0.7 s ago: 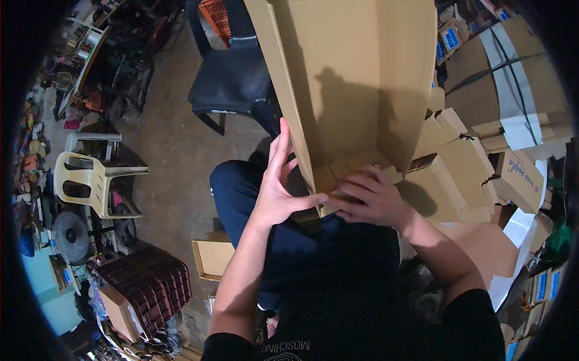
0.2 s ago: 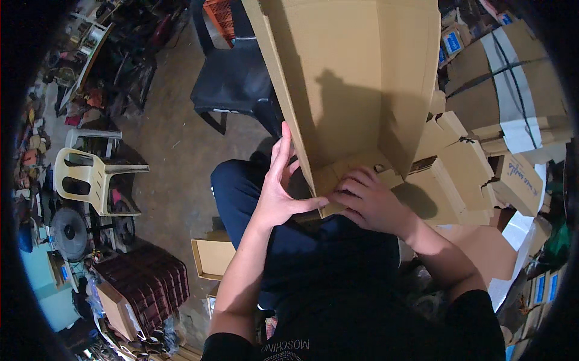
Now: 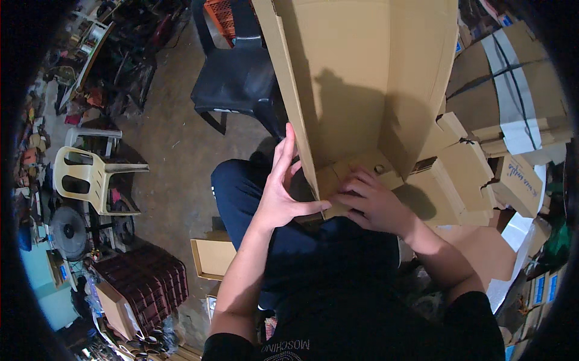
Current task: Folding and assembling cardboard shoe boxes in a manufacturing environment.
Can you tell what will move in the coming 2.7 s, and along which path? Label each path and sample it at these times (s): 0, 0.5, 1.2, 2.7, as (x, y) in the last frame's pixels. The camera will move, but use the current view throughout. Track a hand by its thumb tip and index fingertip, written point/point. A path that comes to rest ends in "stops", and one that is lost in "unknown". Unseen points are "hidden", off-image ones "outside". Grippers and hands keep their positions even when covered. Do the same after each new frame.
partly folded brown cardboard shoe box: (357, 95) (350, 95) (342, 93) (283, 80)
right hand: (346, 214)/(337, 198) (339, 219)/(337, 200) (332, 209)/(336, 198) (398, 171)/(389, 165)

